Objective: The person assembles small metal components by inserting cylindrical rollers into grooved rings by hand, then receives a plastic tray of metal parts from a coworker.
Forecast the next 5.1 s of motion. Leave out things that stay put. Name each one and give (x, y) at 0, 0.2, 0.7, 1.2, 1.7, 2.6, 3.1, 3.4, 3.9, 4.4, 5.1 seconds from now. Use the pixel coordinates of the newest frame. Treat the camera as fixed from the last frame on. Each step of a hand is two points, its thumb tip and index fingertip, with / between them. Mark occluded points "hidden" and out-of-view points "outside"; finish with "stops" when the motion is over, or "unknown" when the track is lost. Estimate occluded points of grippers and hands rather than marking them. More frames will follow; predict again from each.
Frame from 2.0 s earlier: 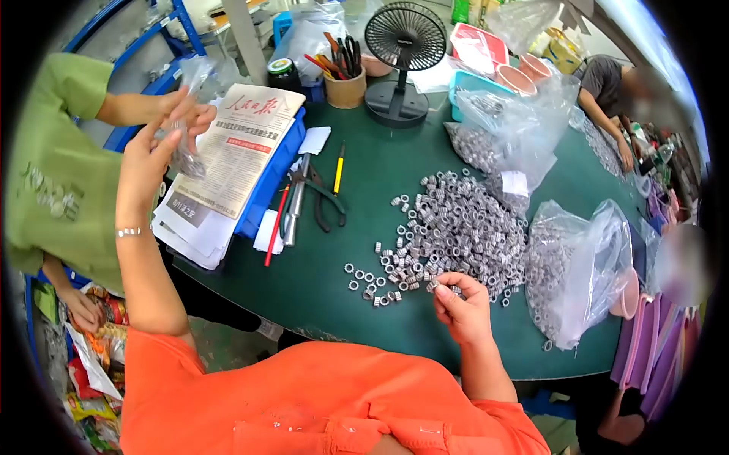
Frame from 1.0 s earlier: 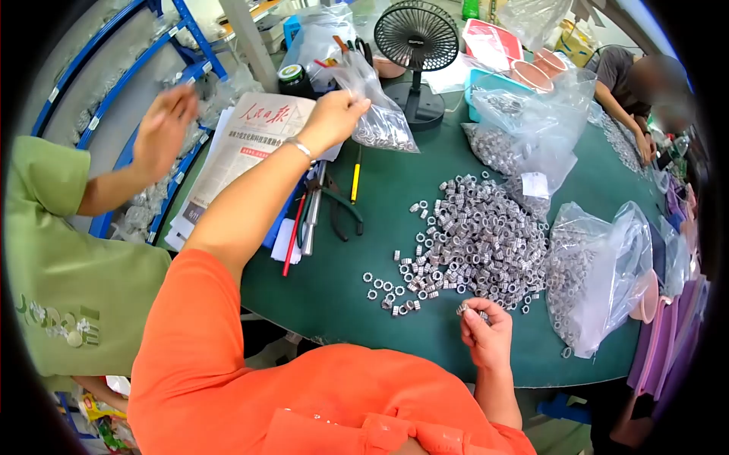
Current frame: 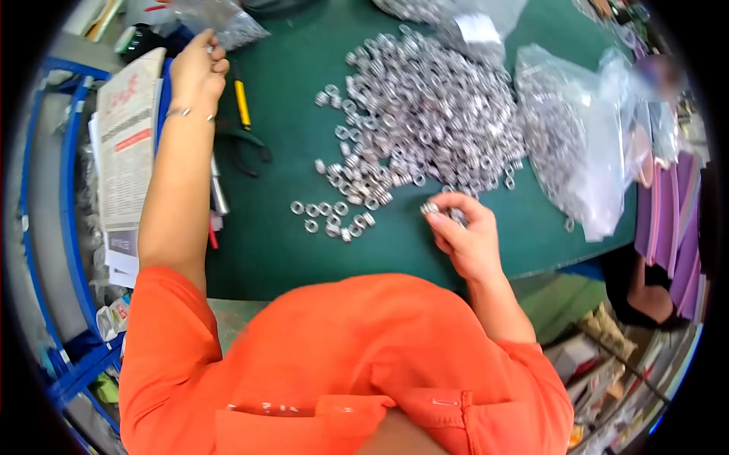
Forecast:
handful of grooved metal rings: (444, 213) (438, 217) (416, 239) (408, 246) (372, 217) (400, 234) (402, 247) (395, 236) (393, 238) (393, 231) (393, 242)
handful of grooved metal rings: (212, 50) (268, 137) (352, 219) (336, 222) (319, 228) (328, 242) (335, 248) (333, 243) (331, 241) stops
left hand: (215, 31)/(217, 36) (279, 100)/(282, 94) (355, 217)/(363, 211) (340, 223)/(349, 212) (341, 225)/(340, 219) (352, 246)/(350, 239) (362, 253)/(360, 248) (360, 249)/(358, 244) (357, 247)/(360, 238) (357, 245)/(355, 234) (362, 237)/(361, 234)
right hand: (430, 215)/(431, 205) (424, 219)/(424, 208) (411, 224)/(402, 213) (402, 226)/(396, 220) (372, 227)/(373, 214) (389, 233)/(381, 227) (395, 233)/(385, 232) (380, 242)/(376, 229) (370, 245)/(371, 233) (372, 232)/(368, 220) (375, 232)/(371, 227)

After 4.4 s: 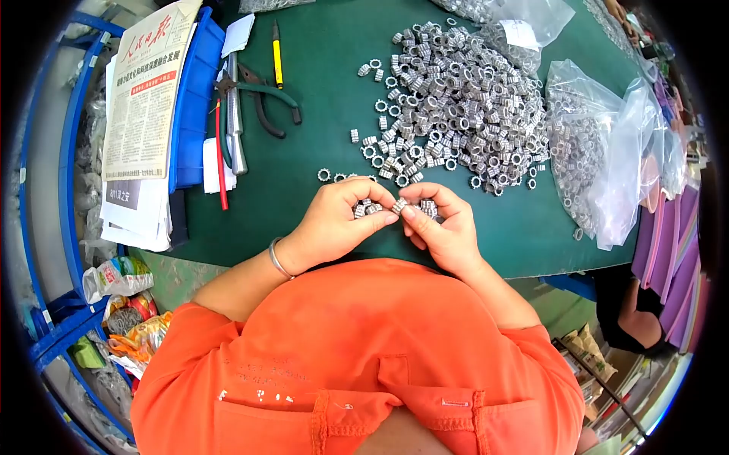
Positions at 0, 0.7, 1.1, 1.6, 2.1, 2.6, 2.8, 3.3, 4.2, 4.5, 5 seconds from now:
handful of grooved metal rings: (427, 209) (424, 220) (422, 216) (421, 216) (427, 216) (425, 215) (431, 216) (398, 213) (430, 230) (419, 219) (423, 215)
handful of grooved metal rings: (367, 209) (363, 207) (368, 224) (364, 210) (362, 210) (380, 214) (361, 190) (344, 204) (353, 209) stops
left hand: (391, 218)/(390, 206) (396, 211)/(393, 208) (386, 201)/(389, 219) (396, 213)/(391, 206) (394, 212)/(398, 212) (387, 206)/(398, 213) (362, 185)/(371, 187) (362, 207)/(365, 195) (381, 217)/(383, 210) (379, 212)/(385, 208) (378, 204)/(389, 205)
right hand: (406, 207)/(403, 194) (408, 208)/(402, 203) (404, 218)/(403, 205) (405, 214)/(399, 211) (405, 214)/(410, 204) (406, 217)/(406, 204) (421, 207)/(410, 194) (391, 219)/(390, 204) (435, 210)/(426, 205) (391, 219)/(396, 206) (399, 212)/(400, 200)

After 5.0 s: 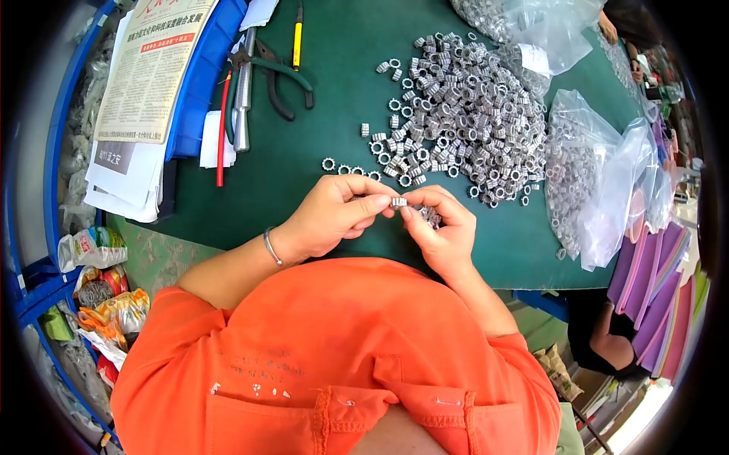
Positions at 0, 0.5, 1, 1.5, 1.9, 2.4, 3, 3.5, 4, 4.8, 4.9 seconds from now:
handful of grooved metal rings: (427, 216) (424, 213) (645, 231) hidden hidden hidden hidden hidden hidden hidden hidden
handful of grooved metal rings: (364, 200) (363, 200) (371, 199) (387, 179) (385, 190) (381, 195) (376, 213) (391, 199) (376, 159) (377, 179) (376, 176)
grooved metal ring: hidden hidden hidden hidden (411, 179) (437, 192) (402, 193) (445, 191) hidden hidden hidden
left hand: (388, 200)/(397, 202) (390, 206)/(395, 207) (383, 179)/(399, 182) (362, 138)/(411, 151) (369, 148)/(414, 164) (389, 175)/(407, 174) (390, 184)/(415, 185) (408, 176)/(416, 173) (376, 148)/(401, 140) (387, 150)/(397, 151) (386, 150)/(396, 149)
right hand: (404, 211)/(406, 199) (406, 208)/(400, 202) (665, 222)/(656, 219) (661, 180)/(671, 170) (414, 184)/(413, 168) (445, 192)/(436, 179) (401, 201)/(402, 182) (454, 195)/(447, 181) (489, 217)/(486, 209) (613, 103)/(608, 99) (661, 94)/(662, 100)

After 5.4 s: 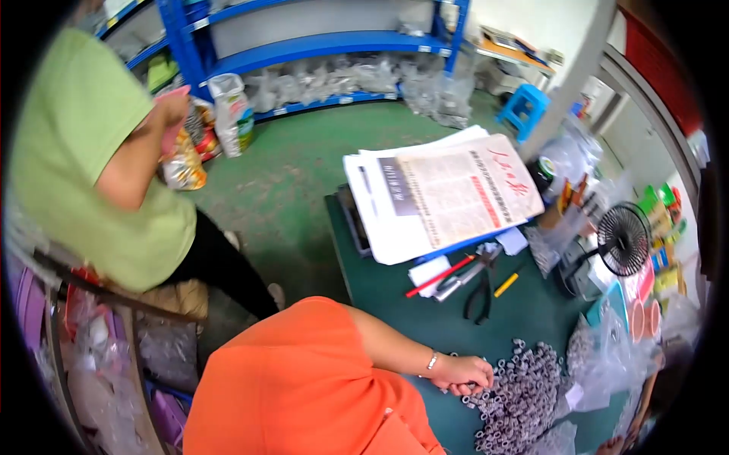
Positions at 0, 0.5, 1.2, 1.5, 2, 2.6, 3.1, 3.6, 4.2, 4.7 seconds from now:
handful of grooved metal rings: (474, 387) (472, 387) hidden hidden hidden hidden hidden hidden hidden (492, 391)
right hand: (618, 433)/(616, 436) (615, 406)/(610, 407) (632, 408)/(630, 403) unknown

